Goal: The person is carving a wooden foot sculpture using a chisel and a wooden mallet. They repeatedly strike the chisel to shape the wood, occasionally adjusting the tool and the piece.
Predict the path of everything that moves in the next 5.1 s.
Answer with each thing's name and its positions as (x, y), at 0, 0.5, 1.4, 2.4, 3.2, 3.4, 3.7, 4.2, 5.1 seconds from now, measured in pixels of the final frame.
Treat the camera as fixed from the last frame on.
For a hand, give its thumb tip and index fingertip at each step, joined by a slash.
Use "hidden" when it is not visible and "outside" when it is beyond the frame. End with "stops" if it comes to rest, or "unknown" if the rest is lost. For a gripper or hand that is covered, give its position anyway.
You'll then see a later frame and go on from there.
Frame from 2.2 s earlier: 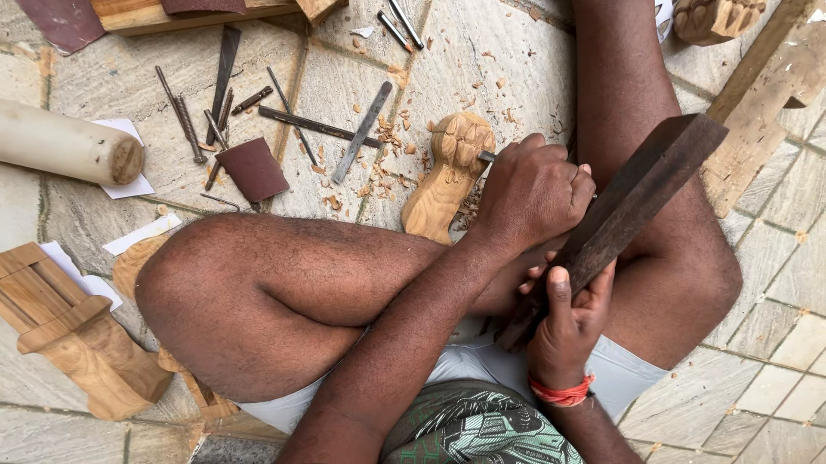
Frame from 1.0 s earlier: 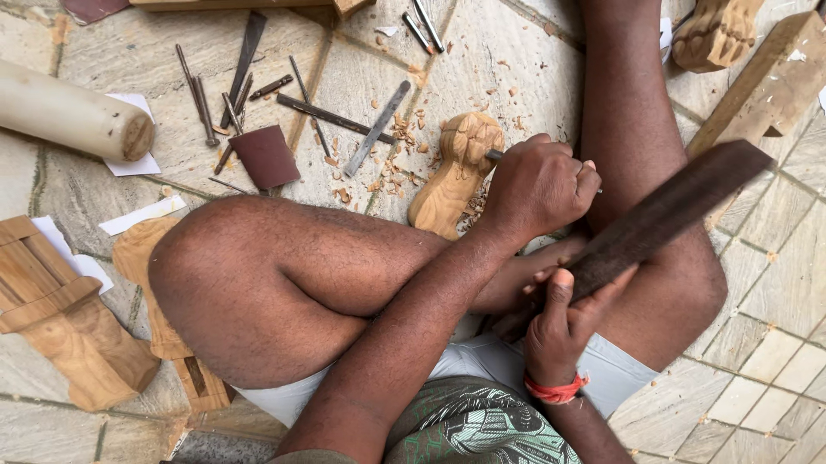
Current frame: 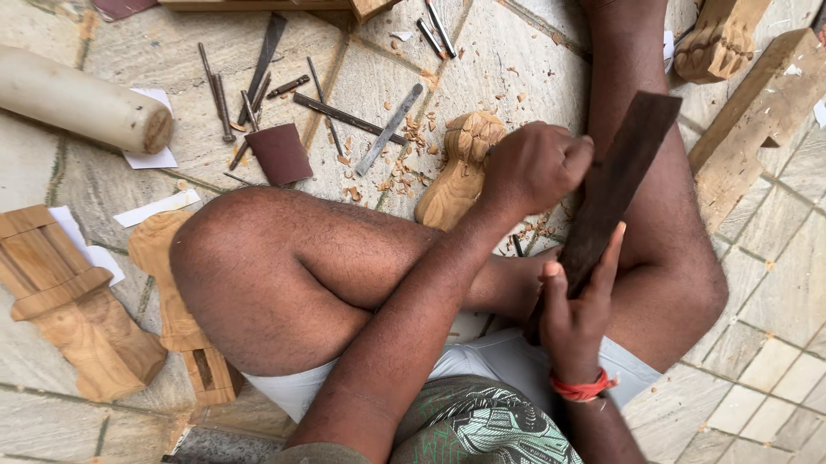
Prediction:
dark wooden mallet: (609, 200) (606, 228) (557, 219) (550, 214) (551, 213) (552, 214) (550, 211) (547, 210) (554, 212)
dark metal chisel: (542, 160) (469, 101) (431, 115) (461, 104) (467, 57) (429, 45) (427, 68) (458, 72) (401, 167)
left hand: (575, 141)/(557, 173) (466, 105)/(470, 106) (443, 114)/(436, 104) (457, 110)/(457, 109) (456, 74)/(457, 50) (427, 51)/(422, 23) (426, 74)/(418, 59) (439, 80)/(445, 60) (266, 83)/(254, 76)
right hand: (559, 265)/(626, 225) (569, 259)/(613, 223) (545, 240)/(557, 199) (545, 232)/(552, 194) (546, 231)/(553, 193) (544, 234)/(553, 193) (543, 233)/(542, 196) (535, 233)/(546, 193) (543, 237)/(547, 199)

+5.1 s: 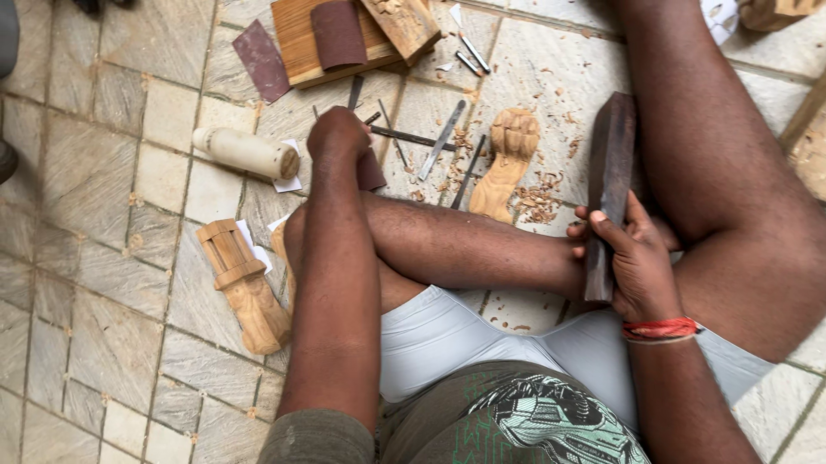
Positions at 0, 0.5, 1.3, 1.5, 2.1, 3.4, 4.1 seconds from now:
dark wooden mallet: (608, 191) (597, 191) outside outside outside outside outside
long slender metal chisel: (573, 224) (573, 224) (573, 224) (590, 219) (591, 207) (597, 203) (560, 106)
left hand: (370, 136)/(363, 135) (382, 126)/(390, 121) (515, 155)/(501, 156) (577, 218)/(579, 220) (572, 181)/(584, 176) (613, 196)/(572, 218) (535, 125)/(539, 135)
right hand: (596, 213)/(604, 182) (585, 216)/(591, 186) (811, 282)/outside outside outside outside (818, 288)/outside

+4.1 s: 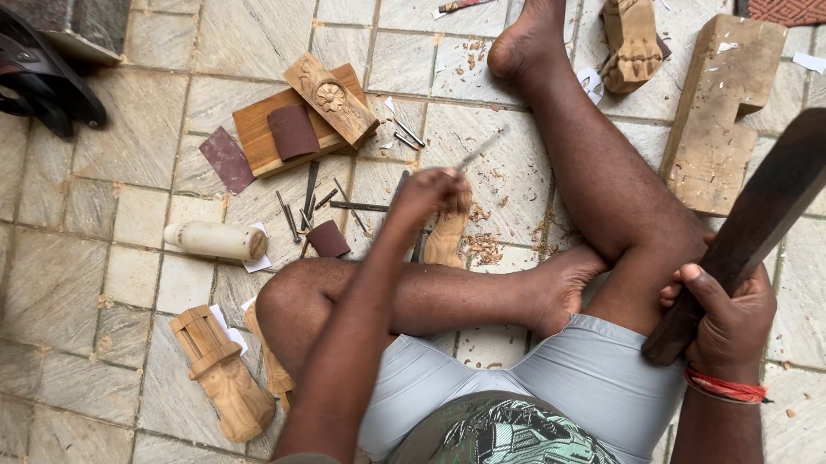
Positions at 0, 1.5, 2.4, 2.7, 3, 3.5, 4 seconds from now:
dark wooden mallet: (749, 226) (518, 135) (513, 132) (513, 135) (514, 133) (530, 128) (513, 127)
long slender metal chisel: (470, 157) (441, 143) (453, 148) (454, 151) (451, 154) (449, 158) (448, 162)
left hand: (455, 175)/(462, 182) (442, 169)/(437, 164) (443, 171)/(448, 162) (440, 174)/(446, 167) (447, 177)/(446, 169) (444, 177)/(444, 175) (441, 177)/(441, 178)
right hand: (688, 266)/(708, 250) (518, 186)/(531, 131) (510, 168)/(518, 106) (513, 172)/(519, 112) (516, 170)/(519, 114) (517, 149)/(519, 110) (521, 159)/(511, 119)

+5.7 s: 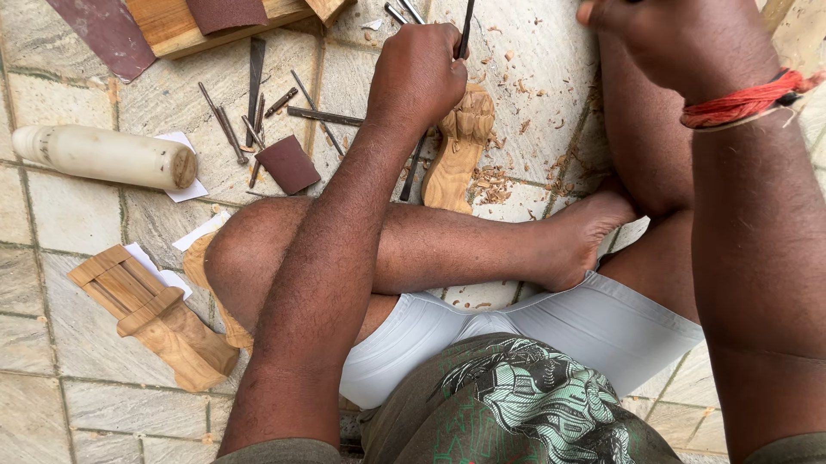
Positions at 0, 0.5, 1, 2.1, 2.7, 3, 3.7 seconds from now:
dark wooden mallet: hidden (621, 19) (611, 33) (609, 130) (611, 112) (615, 53) (639, 43)
long slender metal chisel: (465, 36) (467, 40) (472, 47) (422, 31) (456, 47) stops
left hand: (454, 63)/(450, 55) (455, 65)/(451, 56) (454, 71)/(453, 64) (427, 48)/(421, 25) (446, 64)/(451, 40) (448, 66)/(453, 50) (445, 60)/(449, 55)

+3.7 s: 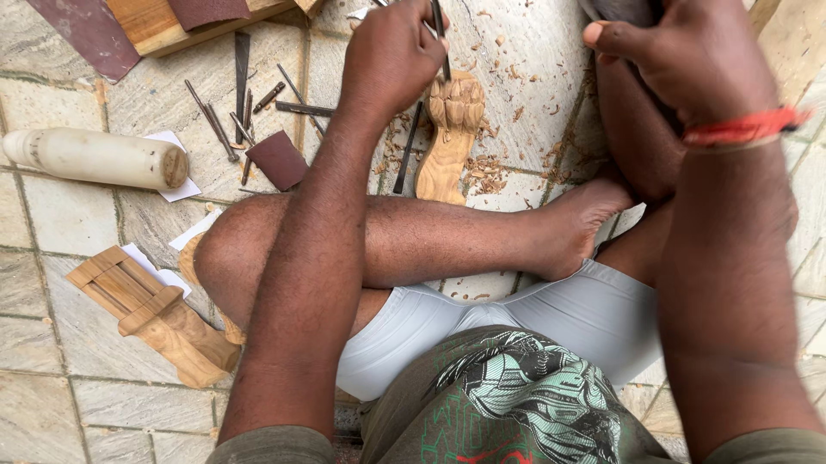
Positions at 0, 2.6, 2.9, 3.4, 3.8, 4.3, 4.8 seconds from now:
dark wooden mallet: (622, 15) hidden (666, 33) (622, 54) (627, 44) (640, 44) (636, 30)
long slender metal chisel: (440, 28) (471, 34) (455, 41) (459, 48) (458, 54) (463, 55) (464, 58)
left hand: (431, 42)/(435, 37) (459, 59)/(463, 30) (453, 42)/(448, 41) (459, 35)/(464, 33) (458, 37)/(461, 33) (464, 45)/(465, 41) (464, 42)/(461, 52)
right hand: (586, 39)/outside (596, 30)/(613, 14) (622, 50)/(640, 10) (593, 75)/(606, 13) (594, 61)/(600, 12) (604, 51)/(614, 25) (599, 49)/(610, 25)

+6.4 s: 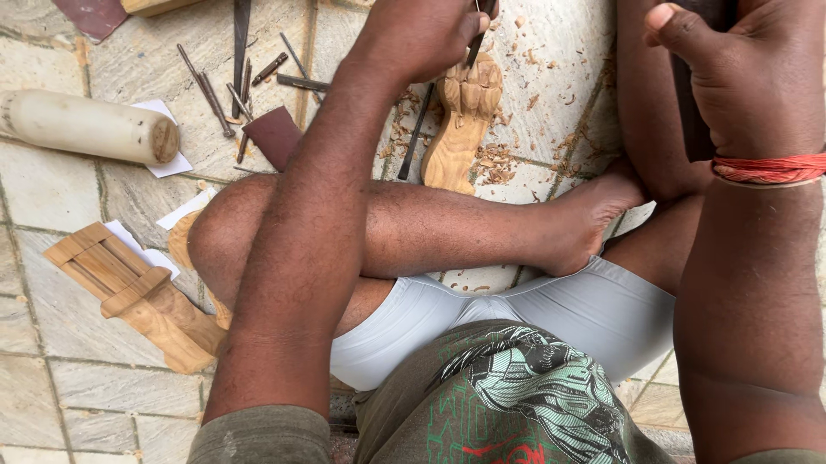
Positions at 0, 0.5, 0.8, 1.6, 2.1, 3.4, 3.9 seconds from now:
dark wooden mallet: (697, 26) (682, 22) (673, 12) (644, 15) (645, 12) (679, 30) (694, 113)
long slender metal chisel: (480, 28) (483, 32) (485, 32) (479, 23) (469, 22) (498, 33) (491, 38)
left hand: (483, 23)/(476, 16) (482, 27)/(484, 8) (479, 29)/(483, 22) (480, 33)/(470, 13) (463, 49)/(454, 33) (501, 31)/(500, 19) (495, 27)/(494, 21)
right hand: (651, 24)/(658, 8) (636, 37)/(653, 7) (628, 42)/outside (625, 47)/(645, 9) (637, 44)/(659, 2) (653, 50)/(671, 34) (671, 39)/(671, 39)

